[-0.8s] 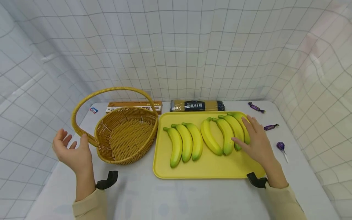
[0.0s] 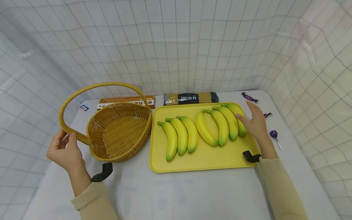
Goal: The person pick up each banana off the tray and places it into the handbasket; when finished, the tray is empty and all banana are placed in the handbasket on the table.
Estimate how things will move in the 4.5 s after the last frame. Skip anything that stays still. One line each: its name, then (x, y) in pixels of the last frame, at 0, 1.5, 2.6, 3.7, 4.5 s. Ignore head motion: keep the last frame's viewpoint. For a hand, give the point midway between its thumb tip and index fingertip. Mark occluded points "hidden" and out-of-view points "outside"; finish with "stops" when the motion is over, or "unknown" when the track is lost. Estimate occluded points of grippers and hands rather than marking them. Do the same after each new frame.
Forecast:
yellow banana: (239, 117) (238, 116) (230, 109) (132, 112) (125, 111)
right hand: (236, 107) (234, 112) (227, 106) (129, 111) (121, 114)

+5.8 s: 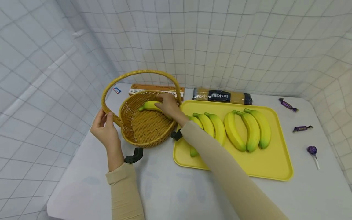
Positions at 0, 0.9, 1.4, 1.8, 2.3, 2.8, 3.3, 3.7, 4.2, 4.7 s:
right hand: (150, 101) (185, 112) (231, 112) (261, 111) (267, 112) (266, 113) (263, 117) (261, 119) stops

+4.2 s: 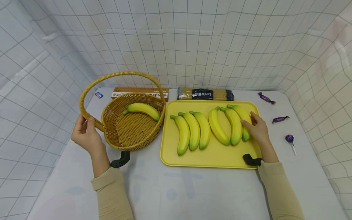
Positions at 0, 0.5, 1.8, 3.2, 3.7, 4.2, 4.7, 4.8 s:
yellow banana: (245, 119) (245, 119) (250, 115) (150, 103) (136, 105) (136, 111) stops
right hand: (241, 115) (241, 116) (247, 113) (147, 102) (131, 103) (132, 110) (134, 112) (135, 112)

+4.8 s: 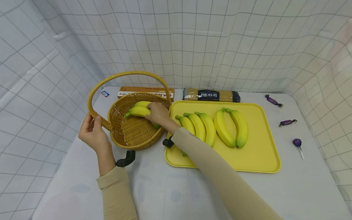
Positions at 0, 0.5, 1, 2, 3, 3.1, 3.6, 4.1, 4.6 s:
right hand: (140, 112) (141, 116) (141, 116) (160, 116) (228, 114) (231, 114) (237, 116) (236, 119) (236, 121)

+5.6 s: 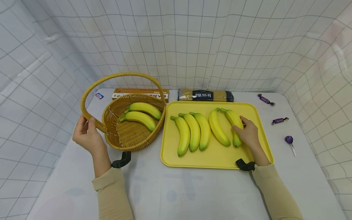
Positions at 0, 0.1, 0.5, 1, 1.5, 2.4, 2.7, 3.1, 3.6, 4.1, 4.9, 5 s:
yellow banana: (237, 124) (236, 123) (235, 121) (213, 119) (185, 113) (138, 100) (131, 107) (130, 116) (132, 120) stops
right hand: (232, 121) (232, 120) (230, 117) (207, 115) (179, 110) (135, 101) (127, 106) (124, 115) (126, 119) stops

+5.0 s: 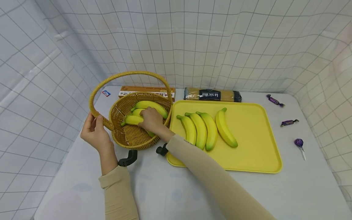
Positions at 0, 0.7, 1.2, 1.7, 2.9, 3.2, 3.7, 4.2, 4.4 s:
right hand: (133, 119) (148, 113) (178, 112) (207, 115) (220, 122) (219, 125) stops

